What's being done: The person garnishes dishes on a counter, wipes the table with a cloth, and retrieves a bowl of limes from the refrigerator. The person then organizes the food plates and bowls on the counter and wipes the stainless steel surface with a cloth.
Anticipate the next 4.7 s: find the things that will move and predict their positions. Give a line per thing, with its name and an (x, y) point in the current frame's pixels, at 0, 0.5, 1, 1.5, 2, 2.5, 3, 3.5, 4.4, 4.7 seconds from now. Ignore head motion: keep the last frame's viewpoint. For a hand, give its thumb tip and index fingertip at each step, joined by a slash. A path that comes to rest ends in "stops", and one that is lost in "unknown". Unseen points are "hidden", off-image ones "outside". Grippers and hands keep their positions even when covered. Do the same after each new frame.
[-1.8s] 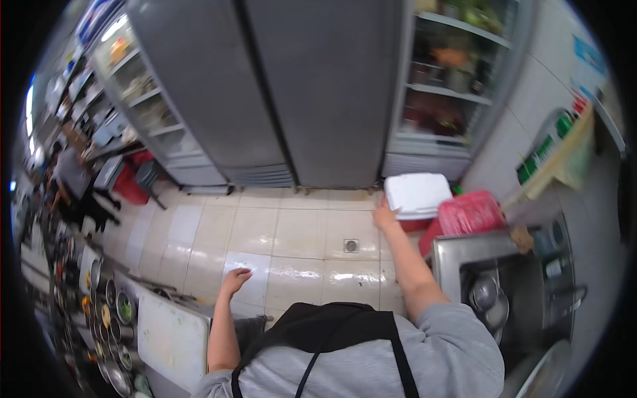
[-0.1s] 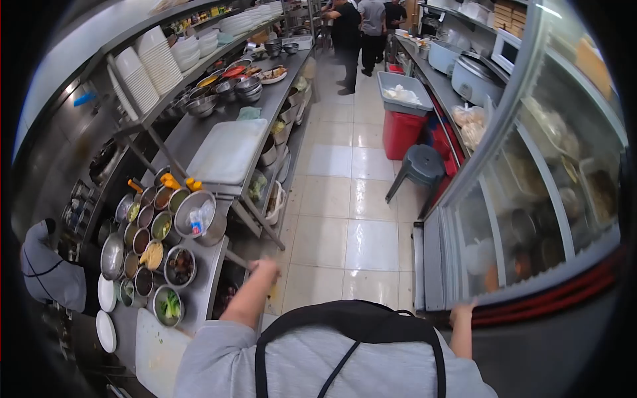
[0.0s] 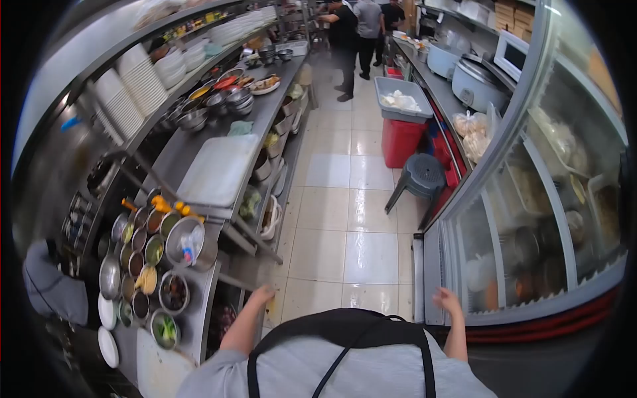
left hand: (274, 292)/(269, 287) (287, 238)/(281, 240) (336, 174)/(330, 175) (378, 69)/(381, 71) (377, 47)/(379, 48) (382, 33)/(382, 35) (388, 48)/(389, 51) (384, 44)/(384, 46) (380, 60)/(377, 60) (389, 46)/(390, 48)
right hand: (432, 299)/(435, 287) (411, 115)/(407, 112) (428, 127)/(429, 123) (439, 106)/(443, 104) (437, 101)/(444, 99) (437, 102)/(446, 100) (434, 95)/(438, 97) (404, 66)/(405, 67) (407, 58)/(406, 59) (400, 64)/(400, 63)

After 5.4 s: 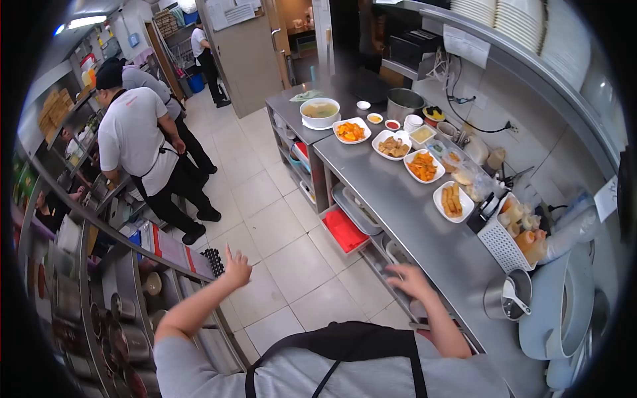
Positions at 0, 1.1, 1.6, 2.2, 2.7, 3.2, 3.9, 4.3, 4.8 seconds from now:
green cleaning cloth: (304, 96) (308, 87) (275, 118) (441, 257) (324, 145) (399, 188) (408, 204) stops
left hand: (251, 283)/(249, 267) (309, 92)/(311, 91) (273, 125)/(273, 126) (300, 153)/(305, 152) (288, 142)/(290, 143) (287, 130)/(286, 130) (427, 127)/(427, 126) (437, 133)/(440, 133) (431, 136)/(434, 136)
right hand: (391, 282)/(392, 267) (355, 148)/(361, 143) (309, 137)/(309, 140) (437, 242)/(449, 249) (318, 153)/(320, 145) (391, 158)/(400, 165) (448, 138)/(447, 135) (447, 143)/(445, 142) (439, 162)/(437, 159)

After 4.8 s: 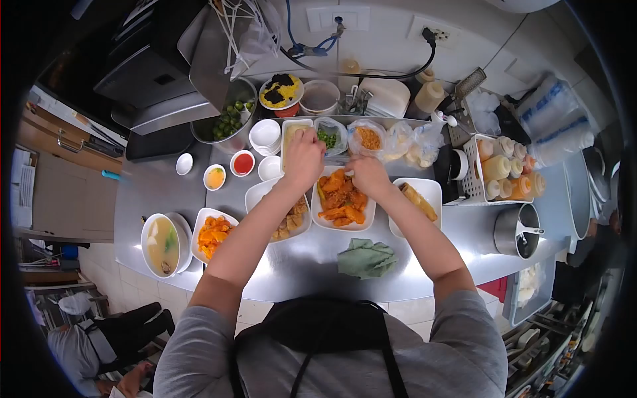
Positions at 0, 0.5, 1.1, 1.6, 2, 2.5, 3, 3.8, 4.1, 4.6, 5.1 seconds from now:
white bowl of orange-brown fried pieces: (342, 198) (344, 225) stops
metal spoon: hidden hidden hidden hidden (349, 141) (349, 141) (163, 226) (353, 171) (350, 177) (347, 172) (280, 170)
plastic-lined tub of brown fried garnish: hidden (338, 166) (337, 171) (336, 171) (336, 171) (336, 171) (336, 171) (334, 174) (341, 170) (335, 172) (332, 184)
left hand: (319, 154)/(323, 150) (327, 189)/(328, 186) (329, 184)/(326, 176) (319, 141)/(322, 130) (314, 144)/(318, 131) (241, 197)/(241, 183) (207, 332)/(203, 324) (316, 197)/(318, 188) (322, 179)/(325, 171) (306, 178)/(316, 163) (233, 217)/(226, 197)
right hand: (359, 173)/(351, 170) (359, 169)/(350, 161) (361, 174)/(356, 171) (353, 152)/(348, 142) (358, 146)/(350, 140) (369, 147)/(359, 144) (173, 232)/(168, 225) (373, 183)/(367, 173) (363, 183)/(356, 178) (367, 172)/(360, 171) (306, 173)/(298, 171)

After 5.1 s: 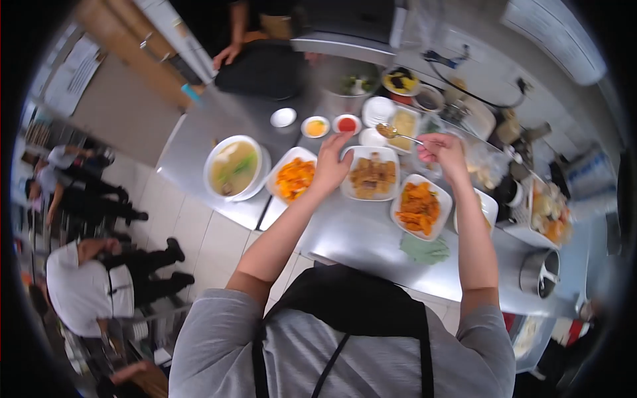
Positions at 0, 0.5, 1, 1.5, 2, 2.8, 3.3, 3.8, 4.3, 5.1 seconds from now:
green cleaning cloth: (424, 249) (424, 249) (424, 249) (424, 249) (424, 249) (424, 249) (424, 249) (424, 249) (420, 258) (413, 299)
white bowl of orange-brown fried pieces: (421, 207) (421, 207) (421, 207) (421, 207) (421, 207) (421, 207) (421, 207) (426, 223) (435, 186) (435, 186)
metal spoon: (400, 135) (264, 134) (367, 153) (442, 173) (442, 173) (442, 173) (442, 173) (442, 173) (442, 173) hidden
left hand: (351, 154)/(352, 135) (226, 220)/(228, 211) (283, 173)/(290, 164) (524, 95)/(527, 91) (571, 50)/(559, 34) (556, 34)/(561, 44) (329, 197)/(332, 189) (302, 219)/(307, 217) (326, 231)/(331, 230) (286, 217)/(287, 213)
right hand: (426, 143)/(419, 140) (277, 149)/(272, 138) (468, 176)/(467, 171) (529, 149)/(533, 132) unknown

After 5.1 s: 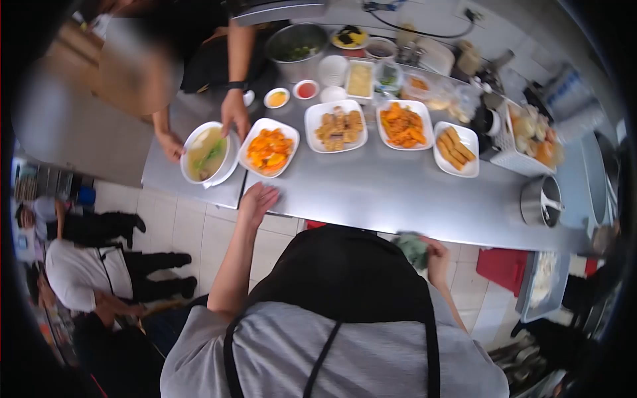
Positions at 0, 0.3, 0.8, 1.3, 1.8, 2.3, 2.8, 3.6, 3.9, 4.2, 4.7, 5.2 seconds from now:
green cleaning cloth: (412, 249) (446, 209) (293, 136) (319, 205) (401, 232) (517, 217) (499, 194) (323, 228) (213, 198) (185, 186) (157, 173) (171, 103)
white bowl of glossy orange sweet-and-sour food: (269, 148) (259, 150) (230, 200) (273, 182) (378, 189) (379, 181) (374, 177) stops
left hand: (260, 185)/(263, 183) (268, 174)/(267, 165) (229, 230)/(230, 217) (257, 208)/(259, 190) (346, 204)/(353, 192) (351, 193)/(354, 184) (315, 174)/(311, 165) (234, 273)/(238, 269) (208, 294)/(212, 292) (180, 261)/(186, 258) (162, 192)/(163, 191) (166, 210)/(169, 210)
right hand: (429, 249)/(423, 240) (440, 225)/(448, 211) (284, 155)/(290, 135) (328, 205)/(322, 195) (399, 208)/(387, 200) (498, 212)/(510, 211) (491, 200)/(498, 190) (342, 245)/(327, 236) (223, 209)/(218, 192) unknown

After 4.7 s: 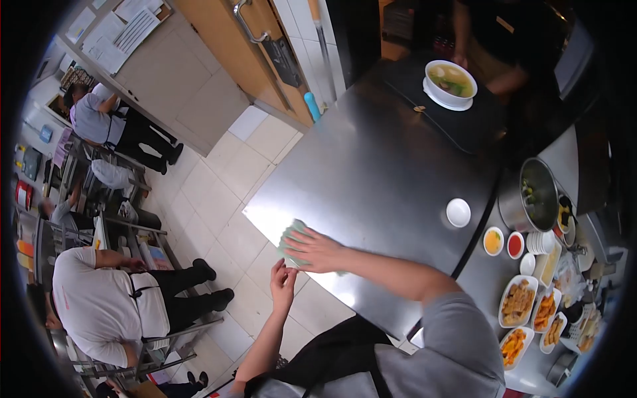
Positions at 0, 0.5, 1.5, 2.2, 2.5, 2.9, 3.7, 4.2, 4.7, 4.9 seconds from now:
green cleaning cloth: (299, 245) (332, 124) (482, 342) (517, 380) outside (531, 371) (528, 367) stops
small empty white sauce dish: (458, 212) (458, 212) (458, 212) (458, 212) (458, 212) (446, 202) (527, 259) (530, 263) stops
left hand: (294, 272)/(292, 266) (285, 290)/(288, 289) (362, 341)/(366, 338) (487, 330)/(485, 328) (478, 296)/(475, 288) (447, 196)/(440, 192) (526, 256)/(527, 253) (528, 267)/(529, 269) (491, 258)/(500, 229) (497, 256)/(504, 229)
right hand: (301, 262)/(290, 242) (326, 133)/(328, 121) (465, 343)/(480, 342) (504, 393)/(513, 385) outside (519, 374)/(529, 370) (511, 370)/(523, 365) (512, 371)/(524, 365) (513, 372)/(524, 367) (525, 365)/(533, 362)

